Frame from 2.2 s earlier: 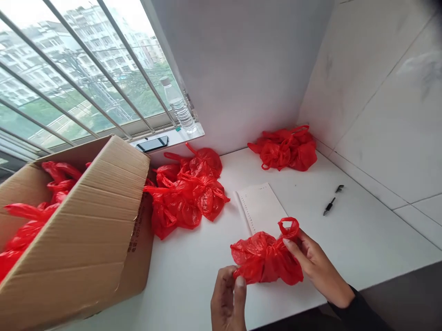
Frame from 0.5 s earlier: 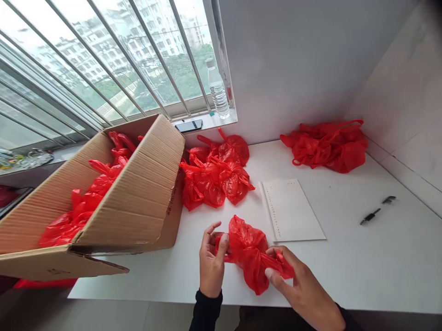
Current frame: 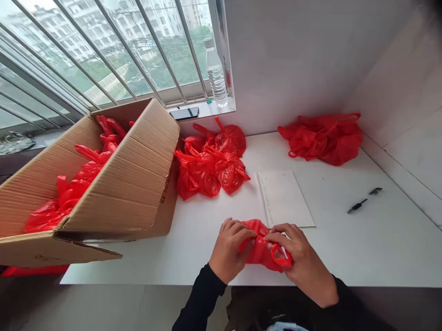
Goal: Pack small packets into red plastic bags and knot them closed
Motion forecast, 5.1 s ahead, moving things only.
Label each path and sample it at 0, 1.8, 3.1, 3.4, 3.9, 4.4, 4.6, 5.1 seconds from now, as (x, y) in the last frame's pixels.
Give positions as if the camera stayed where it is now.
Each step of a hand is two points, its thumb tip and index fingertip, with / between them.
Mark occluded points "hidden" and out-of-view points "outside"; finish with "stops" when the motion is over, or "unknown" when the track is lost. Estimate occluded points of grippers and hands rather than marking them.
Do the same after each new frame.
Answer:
red plastic bag of packets: (261, 246) (269, 251) (264, 248) (270, 249) (276, 248) (284, 250) (286, 247) (306, 248)
left hand: (249, 239)/(256, 238) (250, 245)/(241, 239) (244, 238)/(234, 222) (233, 238)/(235, 229) (238, 246)/(239, 239) (216, 225)/(235, 240) (227, 214)/(242, 229) (314, 246)/(316, 240)
right hand: (277, 245)/(265, 241) (297, 253)/(275, 233) (278, 249)/(269, 250) (273, 261)/(255, 249) (310, 234)/(295, 219) (343, 228)/(327, 213) (345, 223)/(327, 216) (310, 243)/(296, 217)

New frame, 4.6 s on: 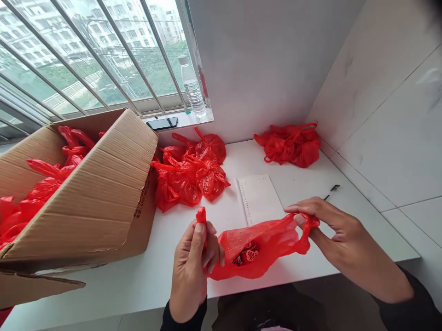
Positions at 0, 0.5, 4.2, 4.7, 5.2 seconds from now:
red plastic bag of packets: (254, 248) (267, 241) outside (143, 234) (155, 215)
left hand: (200, 223)/(215, 236) (274, 243)/(279, 238) (109, 256)/(102, 237) (185, 236)/(178, 216) (174, 230)/(171, 216)
right hand: (300, 220)/(289, 215) (271, 241)/(257, 219) unknown

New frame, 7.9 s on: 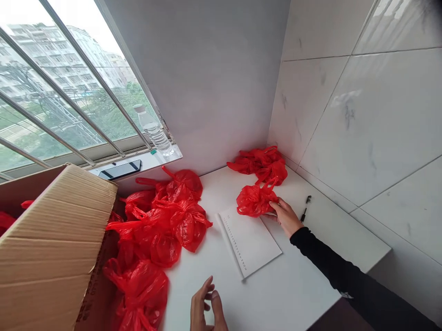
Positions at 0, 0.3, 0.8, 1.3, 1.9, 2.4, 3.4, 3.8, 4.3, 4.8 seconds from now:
red plastic bag of packets: (256, 200) (251, 250) (256, 283) (259, 283) (265, 286) (267, 282) (266, 296) (271, 303) (281, 301) (283, 310)
left hand: (214, 291)/(211, 280) (228, 284)/(224, 266) (239, 292)/(240, 282) (235, 301)/(223, 286) (263, 301)/(263, 283) (258, 298)/(255, 278) (236, 308)/(236, 307) (235, 309)/(234, 316) (247, 312)/(242, 306) (243, 323)/(251, 322)
right hand: (267, 200)/(265, 199) (270, 245)/(264, 244) (278, 277)/(274, 263) (276, 267)/(275, 250) (276, 279)/(269, 277) (285, 273)/(278, 258) (308, 317)/(295, 306) (288, 297)/(305, 320) (292, 292)/(276, 284) unknown

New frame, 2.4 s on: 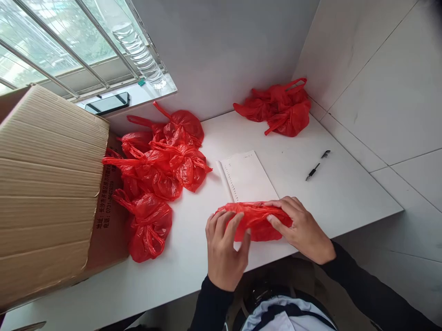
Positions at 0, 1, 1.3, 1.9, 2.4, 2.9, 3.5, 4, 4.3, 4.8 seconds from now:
red plastic bag of packets: (254, 222) (250, 234) (254, 239) (264, 237) (264, 246) (276, 240) (265, 252) (265, 267) (251, 299) (250, 308)
left hand: (243, 232)/(242, 218) (218, 240)/(218, 239) (216, 241)/(215, 245) (229, 242)/(225, 238) (224, 249)/(231, 249) (236, 248)/(230, 268) (223, 279)/(221, 303) (192, 272)/(218, 265) (198, 231)/(216, 249) (255, 271)/(264, 261)
right hand: (273, 217)/(269, 204) (290, 255)/(279, 247) (272, 235)/(283, 252) (276, 230)/(262, 223) unknown

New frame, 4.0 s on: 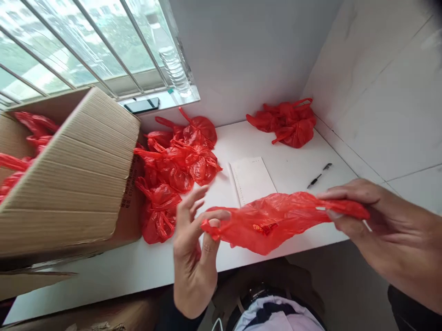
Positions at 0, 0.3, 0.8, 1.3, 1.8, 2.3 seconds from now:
red plastic bag of packets: (266, 222) (254, 242) (253, 245) (231, 248) (230, 244) (214, 236)
left hand: (214, 221)/(232, 221) (219, 197)/(230, 214) (258, 230)/(265, 221) (224, 206)/(238, 219) (206, 231)/(224, 215) (176, 249)/(182, 232)
right hand: (331, 208)/(322, 201) (282, 215)/(276, 209) (246, 227)/(233, 225) (247, 225)/(248, 232) (220, 217)/(216, 220) (241, 214)/(243, 222)

